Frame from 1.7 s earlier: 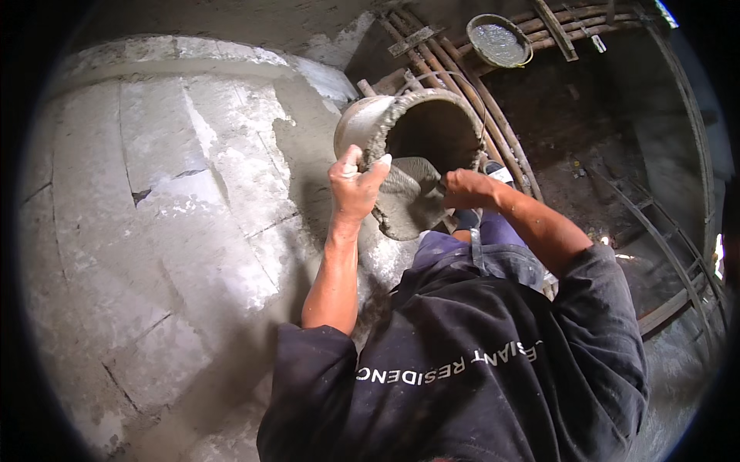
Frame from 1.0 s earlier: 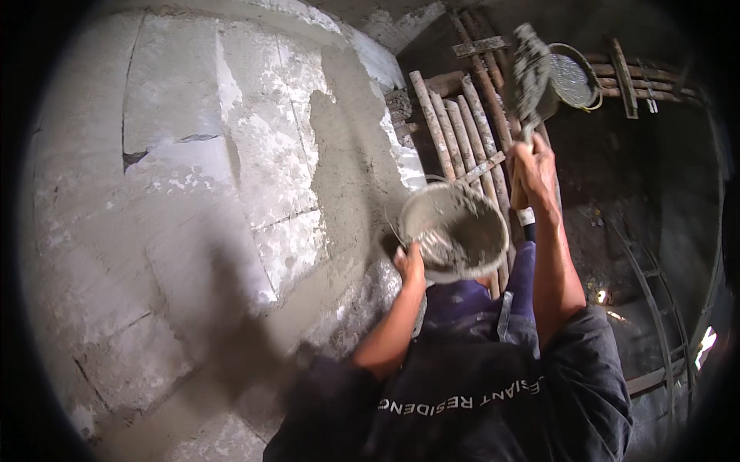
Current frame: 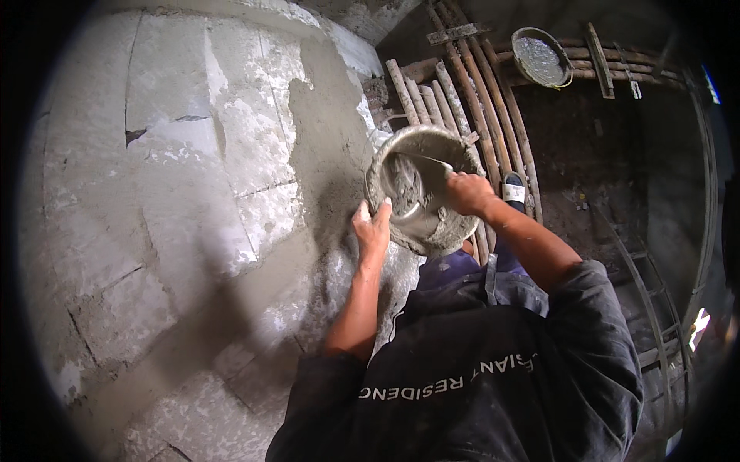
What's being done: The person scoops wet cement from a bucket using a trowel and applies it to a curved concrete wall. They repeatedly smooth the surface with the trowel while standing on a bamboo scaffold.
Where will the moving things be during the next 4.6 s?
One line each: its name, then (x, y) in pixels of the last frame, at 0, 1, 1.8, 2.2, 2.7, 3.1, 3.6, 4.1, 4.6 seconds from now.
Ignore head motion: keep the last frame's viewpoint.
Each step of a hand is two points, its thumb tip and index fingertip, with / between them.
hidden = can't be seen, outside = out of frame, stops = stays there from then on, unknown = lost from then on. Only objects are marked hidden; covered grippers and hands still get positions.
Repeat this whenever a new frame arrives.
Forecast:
cement-coated pale bucket: (424, 191) (416, 187) (420, 219) (470, 183) (611, 189) hidden hidden hidden hidden
wooden-handled trowel: (430, 169) (440, 185) (421, 154) (584, 267) (586, 289) (584, 300) (562, 319) (616, 255) (603, 217)
left hand: (385, 200)/(381, 200) (372, 200)/(370, 201) (393, 225)/(389, 227) (480, 196)/(471, 197) (486, 160)/(482, 161) (413, 222)/(403, 217) (485, 177)/(475, 164) (419, 234)/(411, 233) (408, 267)/(405, 271)
right hand: (451, 191)/(455, 184) (468, 219)/(463, 219) (433, 215)/(439, 201) (560, 288)/(564, 290) (564, 304)/(564, 305) (563, 312)/(561, 312) (543, 323)/(538, 324) (604, 276)/(604, 279) (594, 248)/(597, 252)

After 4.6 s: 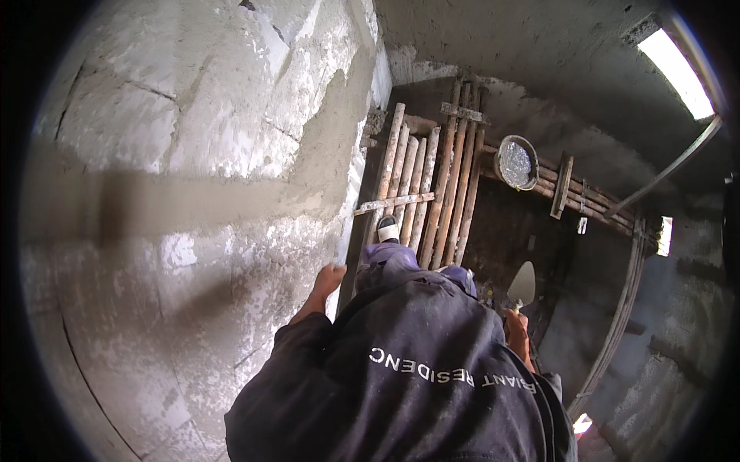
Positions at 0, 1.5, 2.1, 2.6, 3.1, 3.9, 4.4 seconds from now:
wooden-handled trowel: (521, 289) (553, 171) (534, 151) (481, 115) (487, 141) (465, 172) (464, 143)
cement bucket with yellow handle: (516, 163) (513, 160) (485, 152) (468, 162) stops
left hand: (344, 268)/(337, 271) (399, 240)/(386, 229) (399, 248)/(389, 239) (400, 257)/(392, 250) (394, 266)/(385, 259) (393, 264)/(384, 257) (311, 147)/(303, 125)
right hand: (506, 310)/(508, 315) (536, 171)/(535, 175) (520, 147)/(518, 149) (481, 132)/(486, 136) (484, 163)/(490, 165) (466, 192)/(468, 196) (462, 166)/(459, 166)

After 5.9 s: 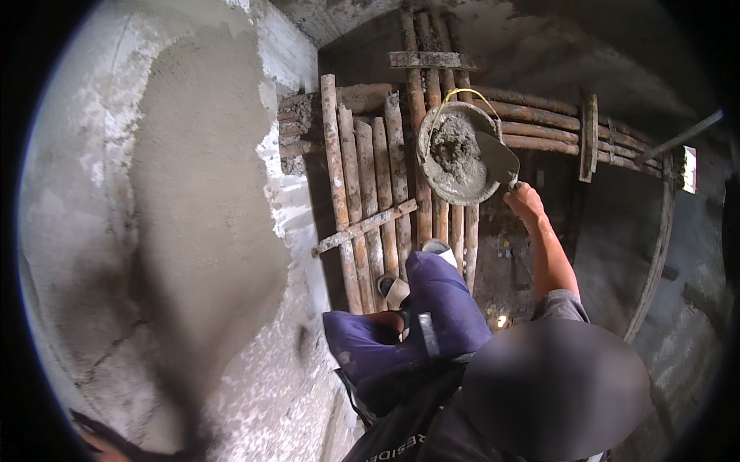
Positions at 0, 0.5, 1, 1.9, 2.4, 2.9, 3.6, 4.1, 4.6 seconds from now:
wooden-handled trowel: (499, 163) (454, 161) (426, 109) (395, 127) (450, 169) (443, 136) (231, 108) (200, 7) hidden
right hand: (506, 193)/(510, 193) (457, 197)/(458, 201) (424, 146)/(414, 141) (417, 195)/(421, 184) (454, 187)/(458, 190) (448, 171)/(441, 172) (243, 163)/(248, 147) (178, 31)/(182, 36) (82, 60)/(81, 71)

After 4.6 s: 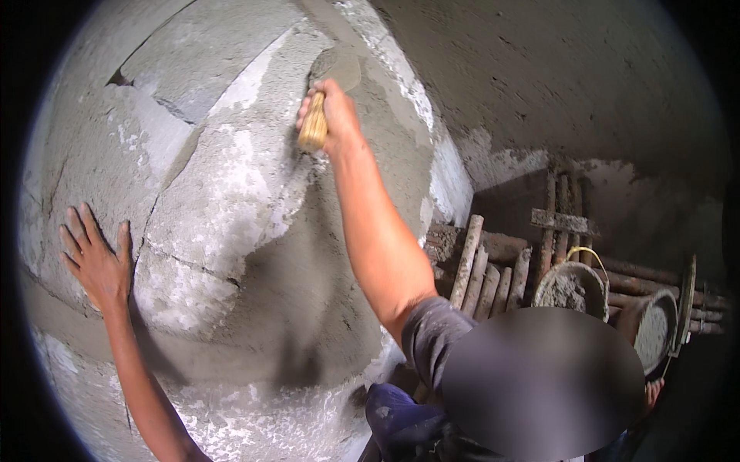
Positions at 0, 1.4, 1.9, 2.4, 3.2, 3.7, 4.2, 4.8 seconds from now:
wooden-handled trowel: (335, 72) (576, 326) (559, 322) (570, 259) (440, 280) (573, 313) (576, 314) (367, 205)
right hand: (322, 82)/(317, 90) (579, 353)/(583, 349) (556, 355)/(556, 359) (548, 301)/(545, 286) (458, 353)/(464, 340) (557, 345)/(559, 342) (565, 349)/(559, 353) (365, 250)/(372, 241)

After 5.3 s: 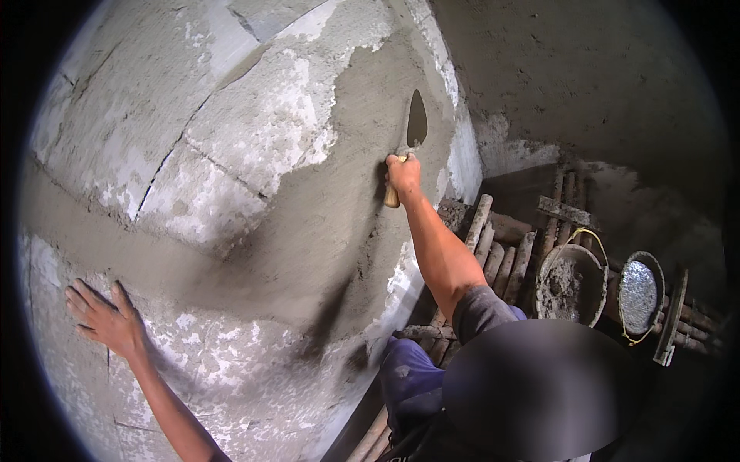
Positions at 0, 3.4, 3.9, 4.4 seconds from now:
wooden-handled trowel: (415, 127) (556, 271) (550, 301) (569, 288)
right hand: (389, 157)/(395, 159) (563, 312)/(570, 309) (547, 325)/(550, 329) (562, 320)/(558, 327)

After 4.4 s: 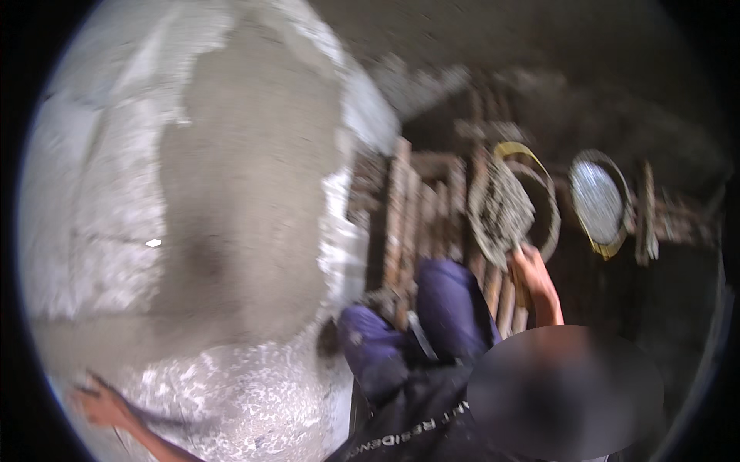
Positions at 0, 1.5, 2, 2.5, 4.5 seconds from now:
wooden-handled trowel: (509, 214) (540, 196) (497, 226) (497, 147) (495, 209)
right hand: (511, 250)/(510, 258) (548, 223)/(555, 220) (503, 255)/(506, 262) (488, 188)/(480, 184) (492, 252)/(488, 251)

